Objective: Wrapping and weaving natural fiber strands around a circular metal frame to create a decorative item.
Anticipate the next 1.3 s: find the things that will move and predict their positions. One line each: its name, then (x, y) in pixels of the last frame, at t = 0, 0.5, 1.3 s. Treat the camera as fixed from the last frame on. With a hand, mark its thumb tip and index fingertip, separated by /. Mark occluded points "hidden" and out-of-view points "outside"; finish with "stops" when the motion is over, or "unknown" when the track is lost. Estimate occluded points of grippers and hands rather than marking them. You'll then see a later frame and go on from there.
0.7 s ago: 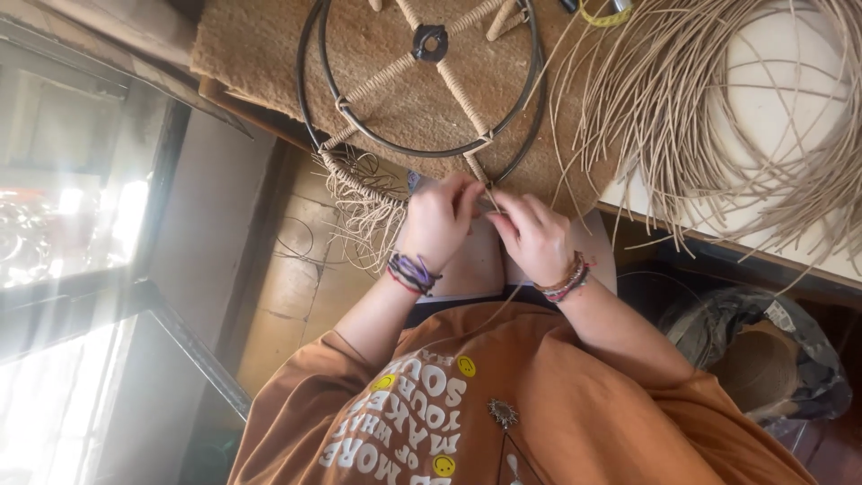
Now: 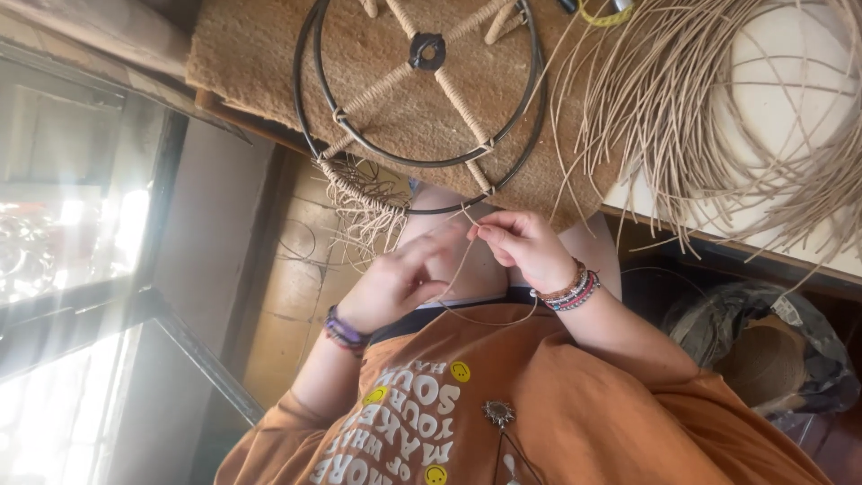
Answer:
single tan fiber strand: (471, 242) (463, 223) (454, 236)
left hand: (448, 283)/(460, 233) (368, 168)/(394, 212) (409, 285)/(428, 313)
right hand: (480, 227)/(470, 230) (473, 222)/(484, 231) (460, 229)/(478, 257)

